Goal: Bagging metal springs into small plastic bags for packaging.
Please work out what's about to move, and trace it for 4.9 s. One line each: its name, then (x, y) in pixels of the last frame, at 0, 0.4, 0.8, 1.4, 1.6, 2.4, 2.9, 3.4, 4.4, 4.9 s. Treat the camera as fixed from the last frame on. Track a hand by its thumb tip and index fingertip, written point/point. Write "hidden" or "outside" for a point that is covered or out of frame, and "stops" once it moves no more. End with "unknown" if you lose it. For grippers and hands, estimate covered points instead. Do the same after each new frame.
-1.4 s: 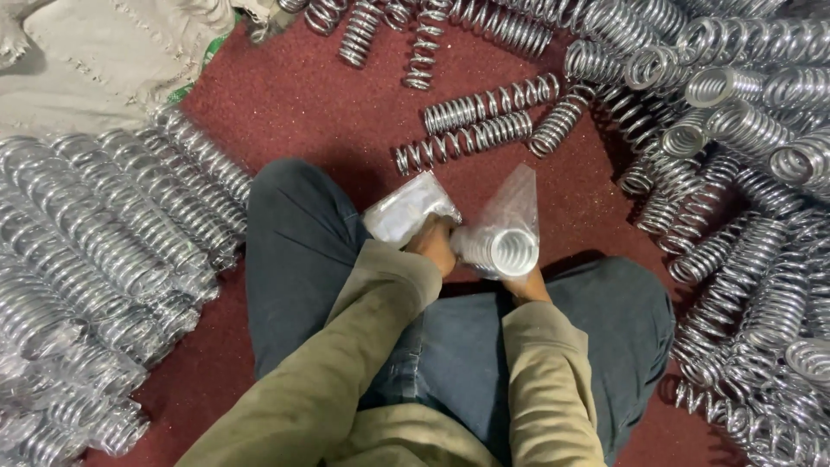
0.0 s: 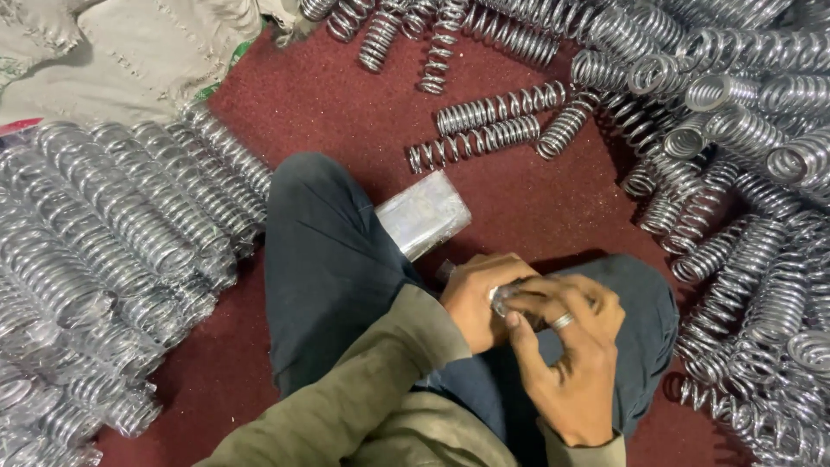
metal spring in clear plastic bag: (499, 298) (502, 303) (350, 258) (23, 201) (41, 204) stops
metal coil spring: (473, 143) (473, 143) (473, 143) (473, 143) (473, 143) (493, 227) (492, 236) (503, 228) (508, 223) (494, 231)
small clear plastic bag: hidden hidden hidden hidden hidden (422, 211) (426, 153) (491, 360) (525, 280) (490, 226)
left hand: (536, 308)/(535, 290) (524, 363)/(494, 281) (380, 279)/(359, 231) (101, 228)/(29, 166) (223, 230)/(209, 183) (413, 204)/(402, 187) (400, 153)/(402, 155) (470, 292)/(483, 289) (495, 197)/(496, 177) (463, 222)/(465, 216)
right hand: (512, 308)/(512, 305) (536, 318)/(513, 283) (391, 369)/(403, 285) (468, 291)/(470, 260) (435, 197)/(454, 170) (535, 189)/(526, 198) (527, 210)/(536, 217) (536, 273)/(531, 279) (539, 199)/(529, 212) (496, 235)/(497, 231)

